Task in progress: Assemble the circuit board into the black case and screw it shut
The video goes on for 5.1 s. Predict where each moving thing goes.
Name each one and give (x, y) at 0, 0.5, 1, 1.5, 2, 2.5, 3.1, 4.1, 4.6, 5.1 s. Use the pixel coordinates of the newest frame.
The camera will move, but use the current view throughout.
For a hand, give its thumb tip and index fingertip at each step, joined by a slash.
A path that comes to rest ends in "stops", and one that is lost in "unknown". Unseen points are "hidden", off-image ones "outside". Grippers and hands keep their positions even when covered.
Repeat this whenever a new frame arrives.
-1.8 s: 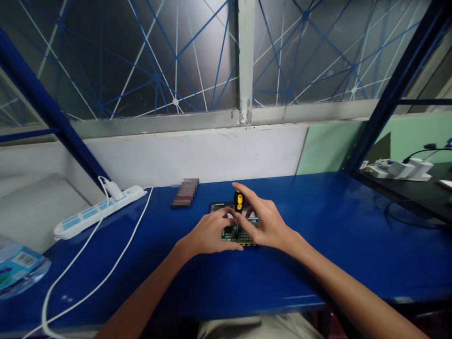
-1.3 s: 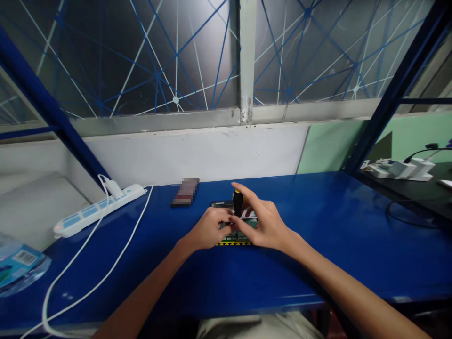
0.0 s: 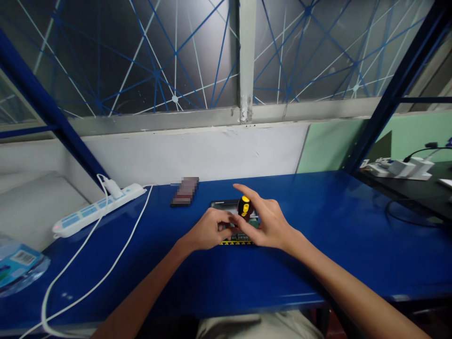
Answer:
black and yellow screwdriver: (243, 209) (241, 208) (240, 206) (239, 207) (240, 208) (240, 207) (238, 207) (238, 207) (237, 206) (253, 195)
left hand: (239, 229)/(234, 238) (235, 227)/(232, 236) (238, 226)/(236, 236) (238, 227)/(235, 234) (239, 229)/(233, 232) (239, 227)/(233, 236) (239, 229)/(233, 235) (235, 226)/(232, 241) (236, 226)/(231, 240) (246, 251)/(243, 224)
right hand: (240, 217)/(235, 187) (237, 219)/(235, 188) (238, 218)/(235, 188) (237, 218)/(234, 187) (239, 218)/(234, 188) (239, 218)/(234, 187) (239, 218)/(233, 188) (241, 219)/(232, 189) (240, 217)/(233, 188) (253, 199)/(249, 174)

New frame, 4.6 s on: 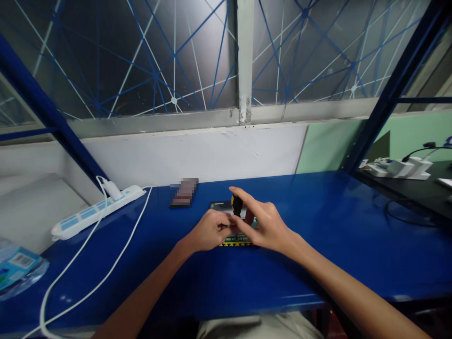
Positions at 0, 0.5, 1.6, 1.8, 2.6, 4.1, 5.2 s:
black and yellow screwdriver: (237, 207) (252, 196) (267, 181) (269, 182) (272, 185) (260, 185) (263, 182)
left hand: (236, 227)/(231, 241) (246, 252)/(243, 225) (245, 248)/(242, 226) (245, 249)/(242, 226) (246, 249)/(244, 227) (248, 226)/(246, 232) (245, 221)/(244, 228)
right hand: (239, 218)/(232, 189) (252, 200)/(249, 175) (267, 185)/(264, 162) (269, 185)/(265, 164) (271, 187)/(266, 168) (257, 188)/(262, 163) (261, 185)/(270, 160)

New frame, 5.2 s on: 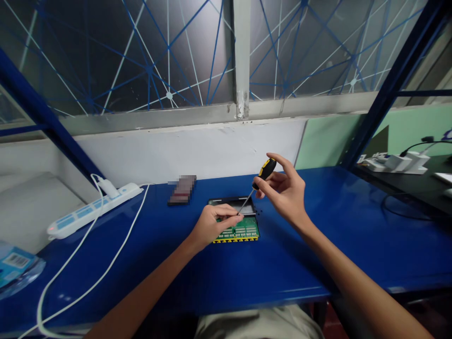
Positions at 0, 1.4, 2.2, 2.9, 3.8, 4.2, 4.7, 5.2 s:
black and yellow screwdriver: (261, 178) (263, 176) (262, 179) (260, 181) (252, 188) stops
left hand: (242, 218)/(242, 225) (237, 210)/(238, 215) (242, 217)/(241, 221) (242, 218)/(242, 221) (237, 214)/(239, 216) stops
right hand: (258, 181)/(267, 156) (261, 178)/(277, 157) (259, 182)/(269, 156) (255, 188)/(263, 159) (251, 193)/(247, 170) (252, 191)/(246, 170) (248, 192)/(245, 171) (251, 192)/(245, 171)

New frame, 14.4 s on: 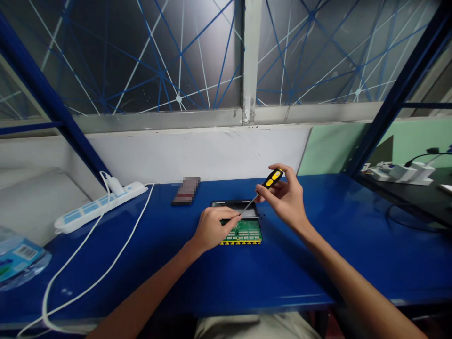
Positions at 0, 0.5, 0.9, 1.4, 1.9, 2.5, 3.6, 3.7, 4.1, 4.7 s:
black and yellow screwdriver: (268, 184) (268, 183) (267, 184) (266, 185) (264, 186) (224, 188) (223, 194) stops
left hand: (240, 217)/(244, 219) (240, 216)/(243, 219) (240, 217)/(242, 221) (239, 217)/(242, 221) (242, 220)/(242, 219) (226, 210)/(230, 210) (224, 216)/(224, 221) (225, 215)/(224, 222) (223, 216)/(221, 224) (220, 215)/(221, 220)
right hand: (260, 187)/(268, 169) (260, 187)/(269, 168) (259, 188)/(268, 169) (258, 190)/(267, 170) (255, 193)/(265, 171) (222, 196)/(218, 171) (223, 204)/(217, 177) (224, 205)/(218, 176) (225, 205)/(218, 176) (218, 205)/(219, 177)

